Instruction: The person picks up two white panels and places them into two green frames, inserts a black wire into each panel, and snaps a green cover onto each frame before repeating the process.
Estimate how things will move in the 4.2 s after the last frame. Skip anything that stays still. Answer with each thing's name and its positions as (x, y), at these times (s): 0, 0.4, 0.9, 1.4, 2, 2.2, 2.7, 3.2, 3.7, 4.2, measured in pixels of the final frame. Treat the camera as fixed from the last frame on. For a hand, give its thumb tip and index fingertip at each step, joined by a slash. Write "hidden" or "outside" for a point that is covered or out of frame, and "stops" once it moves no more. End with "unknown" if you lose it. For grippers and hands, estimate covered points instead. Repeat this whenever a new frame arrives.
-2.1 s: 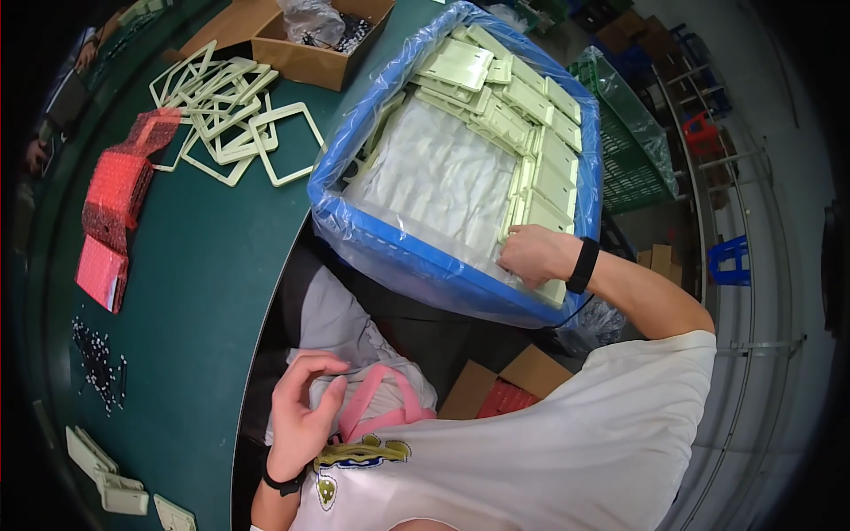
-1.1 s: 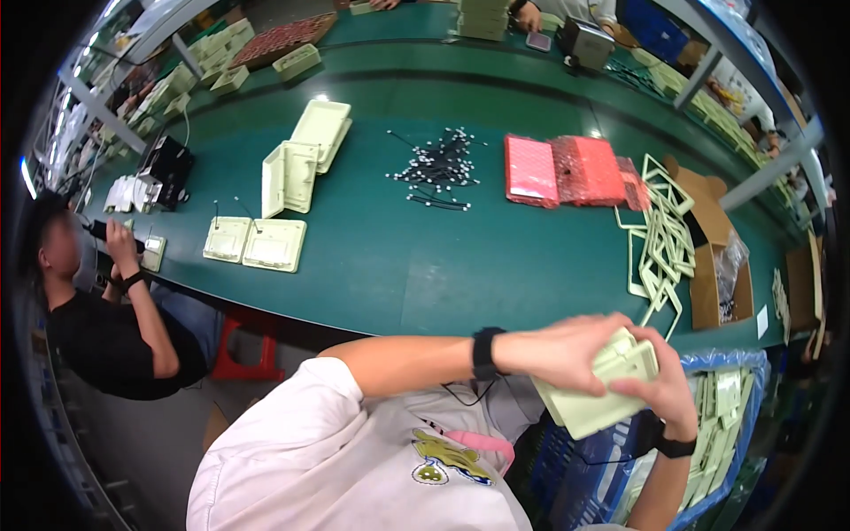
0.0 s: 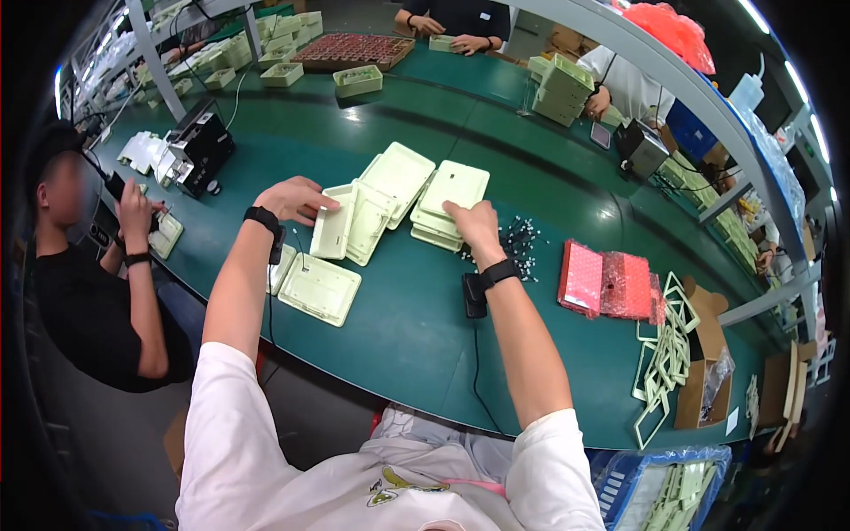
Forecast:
small bunch of pale green covers: (347, 222) (344, 225) (339, 211) (439, 169) stops
left hand: (336, 201)/(322, 194) (338, 209)/(332, 209) (334, 182)/(335, 175) (436, 149)/(421, 152) (424, 168)/(408, 160) (431, 156)/(415, 151) (652, 394)/(658, 392) (632, 494)/(632, 494) (625, 475)/(623, 476) (627, 504)/(631, 499)
right hand: (450, 208)/(471, 207) (376, 245)/(391, 249) (368, 225)/(369, 222) (469, 181)/(472, 181) (483, 194)/(484, 194) (505, 211)/(507, 205) (630, 512)/(649, 502) outside outside outside

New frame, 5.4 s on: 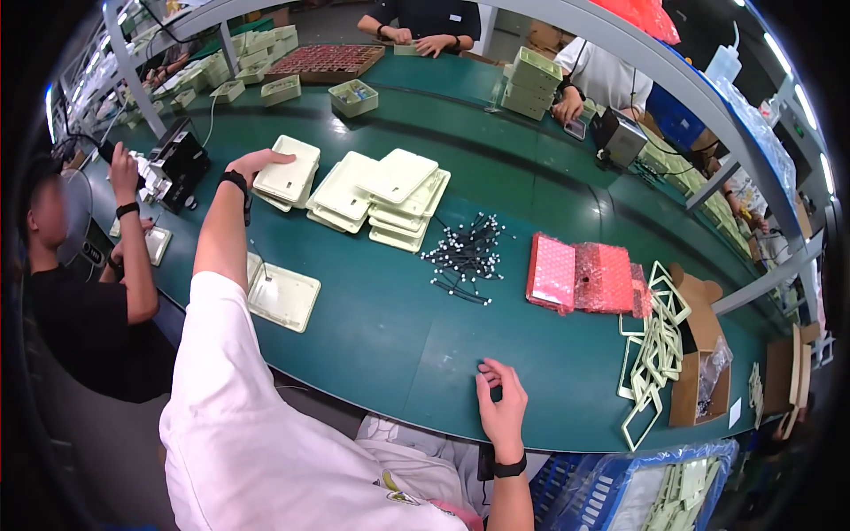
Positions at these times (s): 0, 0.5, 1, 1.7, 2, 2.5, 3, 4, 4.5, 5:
stack of pale green covers: outside outside outside outside outside outside (620, 290) (478, 199) (474, 204) (461, 207)
pile of short black wires: (465, 255) (465, 255) (465, 255) (465, 255) (465, 255) (465, 255) (469, 250) (458, 276) stops
left hand: (294, 155)/(296, 158) (290, 144)/(295, 133) unknown
right hand: (482, 376)/(490, 359) (478, 391)/(488, 372) outside outside outside outside (644, 285)/(638, 259) (499, 185)/(495, 182) (498, 194)/(497, 191) (482, 194)/(490, 184)

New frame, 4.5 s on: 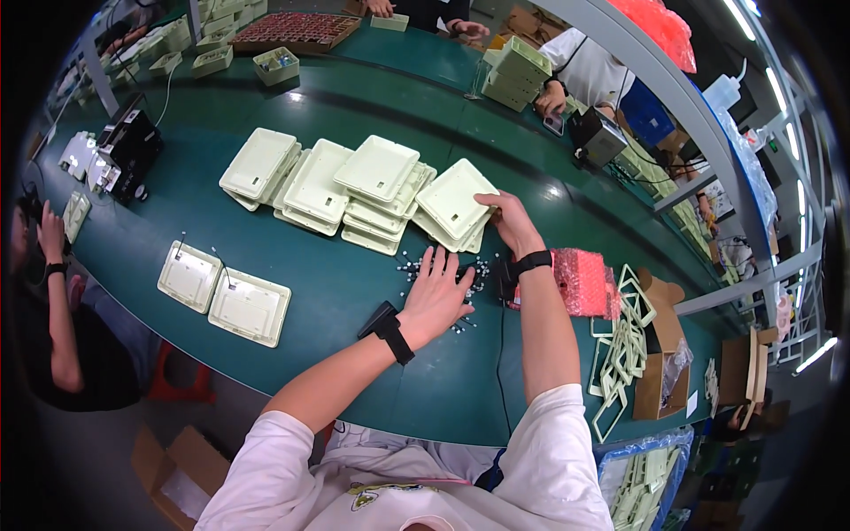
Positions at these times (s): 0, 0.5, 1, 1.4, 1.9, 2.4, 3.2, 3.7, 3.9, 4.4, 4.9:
pale green rectangular frame: (610, 412) (610, 412) (609, 414) (608, 416) (611, 402) (389, 369) (402, 379) stops
pale green rectangular frame: hidden hidden hidden hidden hidden (609, 373) (536, 402) (501, 400) stops
left hand: (468, 309)/(471, 269) (466, 304)/(467, 269) (500, 343)/(505, 319) (541, 366)/(542, 355) (596, 380)/(594, 367) (372, 350)/(372, 349) (359, 353)/(369, 334) (382, 410)/(395, 366) unknown
right hand: (479, 194)/(476, 189) (463, 193)/(468, 180) (603, 263)/(606, 260) (593, 421)/(600, 420) (641, 405)/(630, 408) (603, 375)/(604, 372) (525, 388)/(517, 378) (539, 377)/(519, 356) (563, 393)/(539, 364) (490, 420)/(518, 378) (519, 398)/(525, 379)

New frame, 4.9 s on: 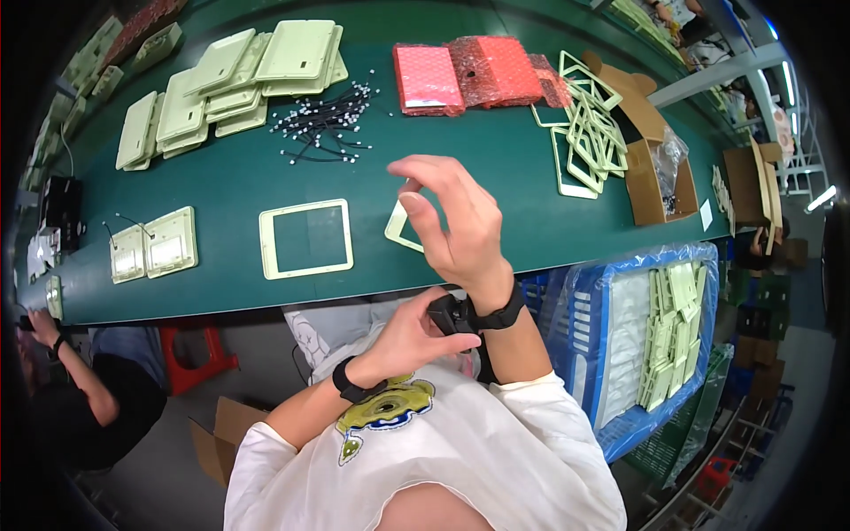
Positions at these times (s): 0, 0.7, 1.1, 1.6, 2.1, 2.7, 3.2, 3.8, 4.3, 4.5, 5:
left hand: (477, 342)/(467, 303) (415, 335)/(406, 304) (289, 177)/(298, 188) (235, 169)/(249, 177) (280, 181)/(281, 196) (224, 190)/(241, 201) (314, 234)/(312, 240) (284, 268)/(283, 264) (286, 247)/(283, 247) (315, 237)/(306, 243) (334, 240)/(324, 252)
right hand: (407, 194)/(403, 166) (428, 230)/(431, 193) (310, 350)/(288, 322) (304, 337)/(291, 309) (309, 358)/(299, 339) (305, 385)/(302, 347) (301, 395)/(284, 324) (290, 408)/(282, 362) (274, 401)/(244, 357) (280, 404)/(249, 364) (291, 401)/(257, 367)

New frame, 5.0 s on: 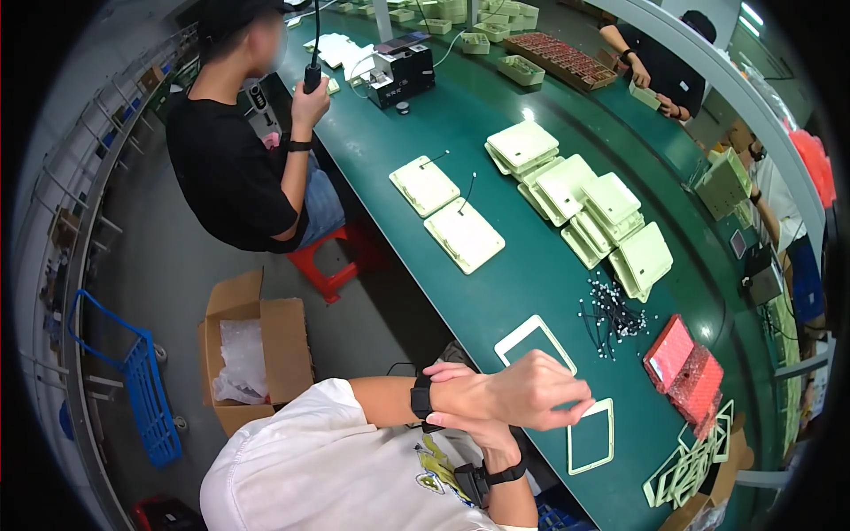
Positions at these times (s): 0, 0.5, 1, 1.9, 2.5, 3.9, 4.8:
left hand: (582, 397)/(574, 397) (578, 408)/(575, 409) (576, 407)/(573, 406) (504, 364)/(547, 333) (541, 349)/(555, 328) (658, 355)/(667, 331) (641, 377)/(662, 367)
right hand: (426, 421)/(431, 378) (423, 425)/(437, 383) (416, 428)/(428, 378) (594, 424)/(619, 398) (652, 346)/(683, 354) (730, 390)/(731, 389) (703, 402)/(701, 402)

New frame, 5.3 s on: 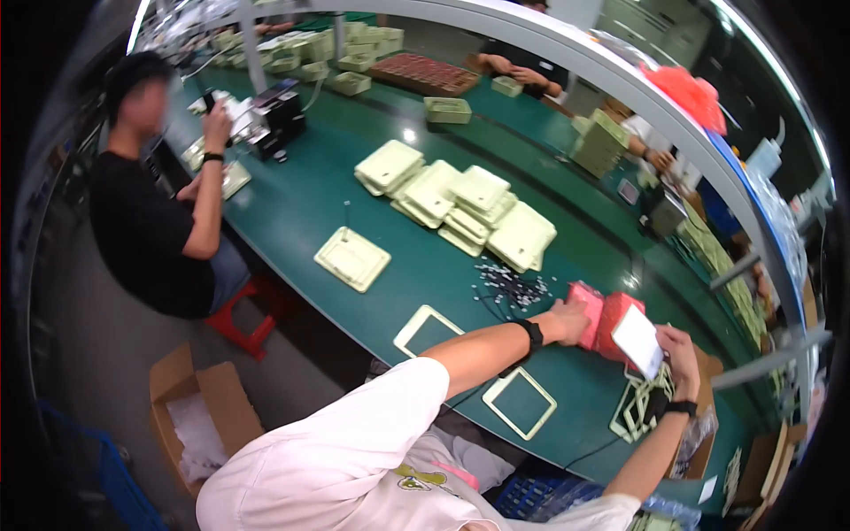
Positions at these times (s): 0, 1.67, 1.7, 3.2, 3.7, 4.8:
white rectangular panel: (639, 341) (499, 384) (500, 388) (522, 399) (524, 397) (531, 388)
white rectangular panel: hidden (483, 331) (480, 330) (473, 384) stops
left hand: (579, 339)/(583, 329) (478, 349)/(489, 301) (473, 342)/(484, 296) (479, 382)/(500, 370) (481, 381)/(501, 368) (446, 411)/(482, 338)
right hand: (660, 339)/(654, 337) (478, 418)/(518, 361) (483, 423)/(521, 367) (516, 432)/(519, 395) (509, 428)/(519, 392) (484, 418)/(509, 368)

